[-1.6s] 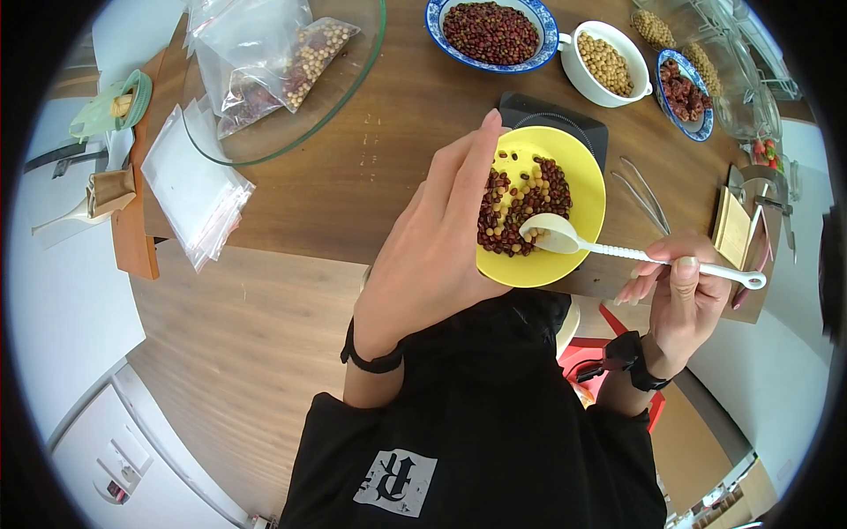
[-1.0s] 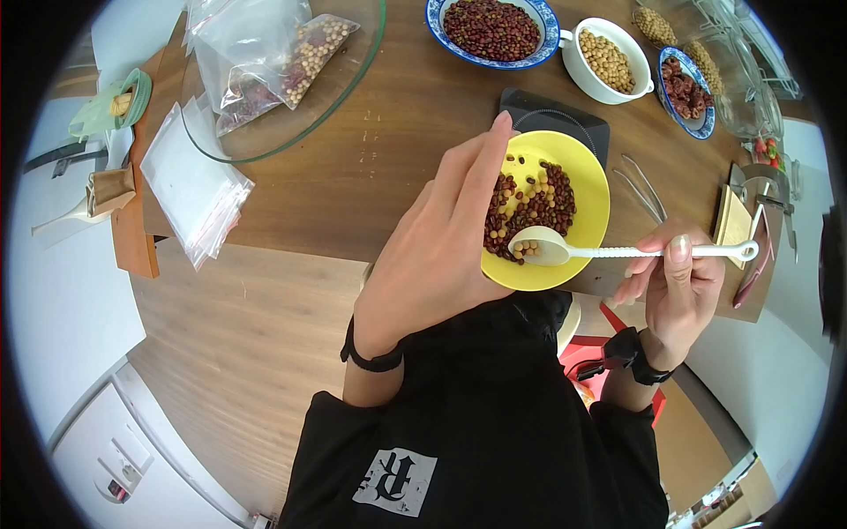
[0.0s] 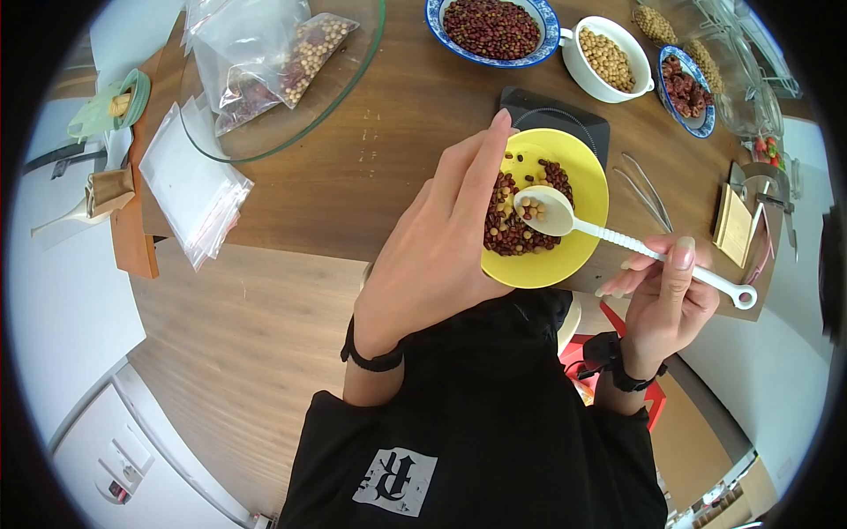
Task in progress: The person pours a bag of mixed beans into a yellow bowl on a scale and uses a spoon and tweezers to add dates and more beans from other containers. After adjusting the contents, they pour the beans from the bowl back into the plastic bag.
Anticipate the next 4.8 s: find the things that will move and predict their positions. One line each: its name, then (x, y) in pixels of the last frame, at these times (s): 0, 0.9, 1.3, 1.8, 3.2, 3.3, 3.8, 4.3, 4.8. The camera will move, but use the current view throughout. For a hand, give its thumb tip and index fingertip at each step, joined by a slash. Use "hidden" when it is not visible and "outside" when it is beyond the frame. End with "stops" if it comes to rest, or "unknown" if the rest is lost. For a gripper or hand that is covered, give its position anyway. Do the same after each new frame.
yellow bowl: (536, 208) (529, 205) (530, 208) (535, 208) (531, 203) (532, 203) (531, 204) (530, 202) (533, 180)
white long-handled spoon: (622, 241) (601, 238) (610, 238) (608, 239) (587, 263) (586, 262) (594, 258) (636, 234) (642, 235)
left hand: (529, 259)/(504, 112) (524, 255)/(493, 116) (525, 261)/(493, 116) (527, 269)/(491, 114) (531, 263)/(487, 111) (534, 265)/(485, 110) (524, 266)/(481, 111) (530, 267)/(486, 116) (534, 240)/(502, 115)
right hand: (683, 251)/(651, 244) (652, 248)/(621, 242) (673, 237)/(636, 237) (672, 232)/(634, 235) (645, 272)/(609, 264) (646, 271)/(611, 263) (665, 249)/(619, 256) (704, 242)/(669, 235) (701, 252)/(670, 242)

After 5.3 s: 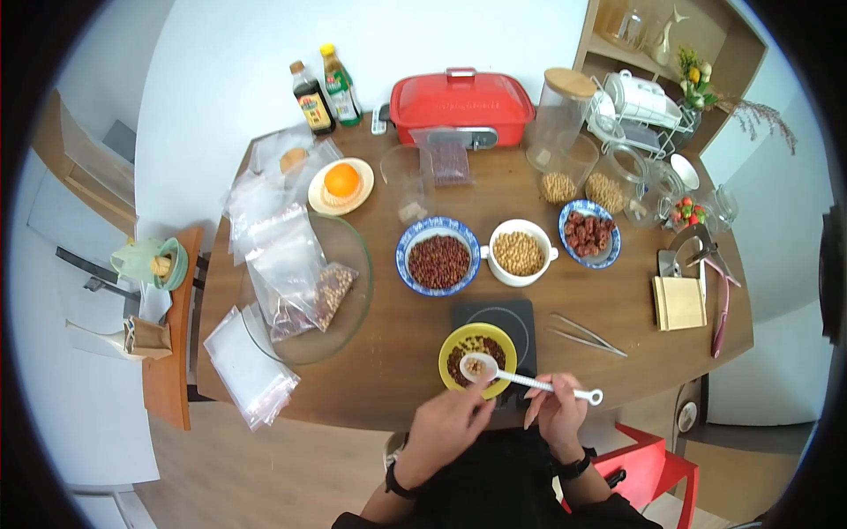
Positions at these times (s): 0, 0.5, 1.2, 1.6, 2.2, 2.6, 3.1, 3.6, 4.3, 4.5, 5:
white long-handled spoon: (527, 381) (518, 399) (492, 403) (492, 407) (500, 411) (500, 411) (495, 414) stops
metal tweezers: (588, 337) (588, 337) (581, 331) (568, 354) (537, 366) (534, 368) (541, 352) (528, 370) stops
left hand: (491, 405)/(491, 372) (514, 411)/(529, 380) (501, 406)/(507, 386) (501, 416)/(511, 397) (496, 424)/(515, 411) (497, 423)/(516, 409) (494, 425)/(507, 412) stops
right hand: (564, 378)/(539, 379) (543, 406)/(526, 403) (581, 352)/(593, 333) (579, 363)/(577, 348) (550, 378)/(538, 356) (544, 381)/(530, 359) (550, 363)/(540, 346) (536, 382)/(523, 360) (533, 379)/(522, 360) stops

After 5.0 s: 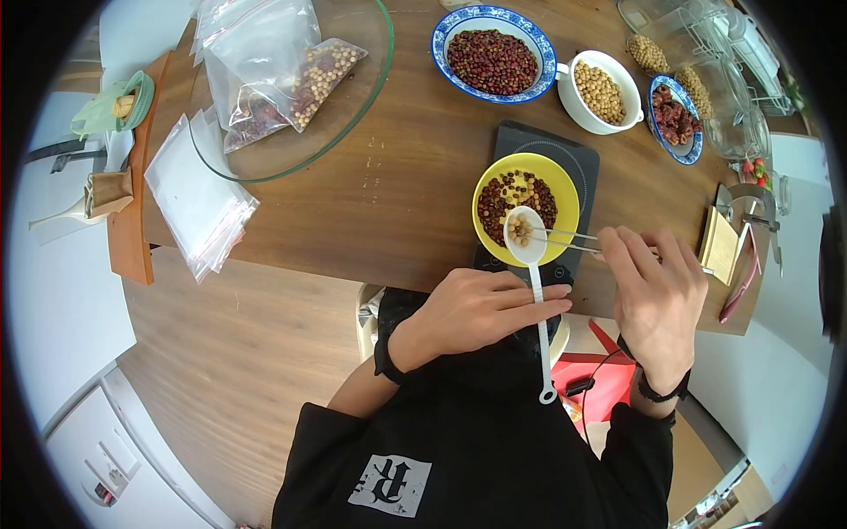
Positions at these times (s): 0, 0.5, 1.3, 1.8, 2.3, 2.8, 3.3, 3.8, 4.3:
white long-handled spoon: (539, 296) (538, 295) (536, 289) (537, 289) (535, 285) (495, 291) (618, 191) (617, 132) (623, 135)
metal tweezers: (585, 242) (580, 237) (577, 237) (577, 237) (584, 234) (615, 224) (621, 229) (627, 233) (636, 227)
left hand: (526, 314)/(558, 301) (526, 312)/(558, 298) (523, 305)/(556, 288) (523, 305)/(558, 288) (525, 299)/(556, 285) (501, 306)/(527, 288) (622, 190)/(638, 180) (619, 126)/(629, 127) (619, 123)/(614, 121)
right hand: (616, 268)/(616, 239) (616, 265)/(610, 238) (606, 259)/(610, 242) (605, 262)/(608, 244) (616, 263)/(620, 244) (634, 250)/(641, 241) (631, 255)/(641, 254) (638, 258)/(647, 257) (640, 249)/(649, 247)

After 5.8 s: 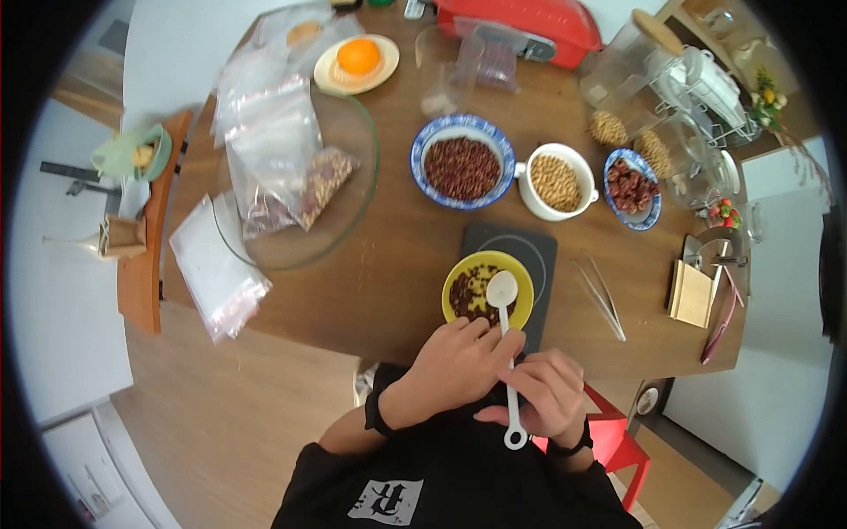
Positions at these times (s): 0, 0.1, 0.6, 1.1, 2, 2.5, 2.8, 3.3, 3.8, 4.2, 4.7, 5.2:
yellow bowl: (487, 292) (487, 292) (487, 292) (488, 304) (466, 350) stops
white long-handled spoon: (507, 350) (509, 359) (554, 339) (550, 324) (526, 370) (509, 387) (518, 375) (527, 372) (532, 375) (530, 376) (534, 370) (530, 366)
left hand: (507, 358)/(508, 346) (504, 366)/(510, 350) (481, 348)/(452, 269) (491, 338)/(461, 252) (454, 382)/(459, 286) (452, 381)/(460, 285) (451, 380)/(457, 287) (447, 384)/(453, 286) stops
right hand: (477, 410)/(502, 372) (487, 377)/(516, 360) (556, 360)/(565, 346) (551, 337)/(555, 326) (543, 396)/(545, 374) (495, 417)/(512, 394) (516, 401)/(525, 380) (557, 390)/(546, 373) (566, 389)/(553, 376) (561, 385)/(548, 378) (577, 376)/(557, 371) (576, 367)/(553, 367)

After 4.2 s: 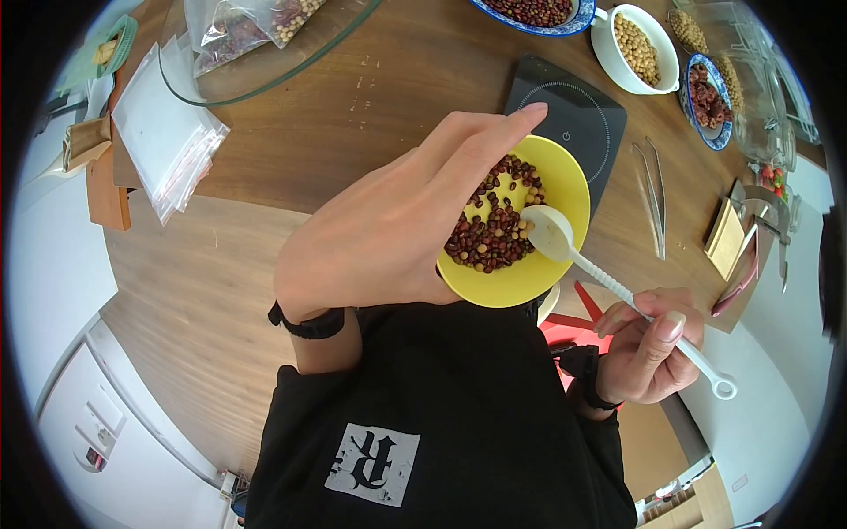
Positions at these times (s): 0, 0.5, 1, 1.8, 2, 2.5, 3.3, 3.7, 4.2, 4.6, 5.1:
white long-handled spoon: (619, 291) (621, 282) (616, 275) (635, 265) (631, 259) (631, 256) (627, 257) (608, 267) (592, 279) (598, 277) (592, 285)
right hand: (671, 321)/(640, 299) (685, 311)/(651, 292) (684, 297)/(646, 285) (713, 258)/(670, 256) (706, 231)/(664, 245) (700, 227)/(662, 234) (695, 232)/(656, 246) (691, 274)/(647, 267) (674, 294)/(629, 283) (679, 276)/(633, 276) (669, 290)/(626, 289)

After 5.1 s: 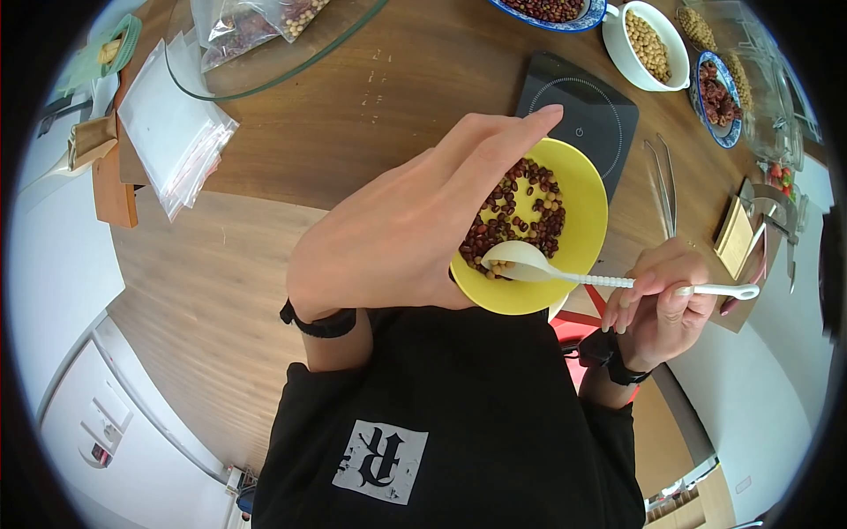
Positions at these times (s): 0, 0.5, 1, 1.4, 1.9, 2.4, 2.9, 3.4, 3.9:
yellow bowl: (528, 226) (527, 225) (529, 225) (529, 225) (538, 226) (541, 217) (545, 215) (538, 212) (550, 177)
white long-handled spoon: (609, 282) (612, 260) (599, 288) (598, 269) (616, 235) (613, 243) (604, 245) (647, 230) (628, 234)
left hand: (494, 284)/(545, 109) (491, 286)/(540, 108) (497, 280)/(548, 109) (497, 286)/(547, 108) (506, 268)/(561, 109) (509, 261)/(559, 104) (514, 278)/(540, 87) (508, 279)/(533, 85) (527, 250)/(510, 42)
right hand: (685, 288)/(642, 286) (697, 257)/(649, 260) (672, 312)/(629, 295) (684, 256)/(639, 264) (707, 247)/(660, 236) (691, 264)/(646, 247) (688, 251)/(639, 246) (731, 245)/(690, 232) (684, 275)/(668, 272)

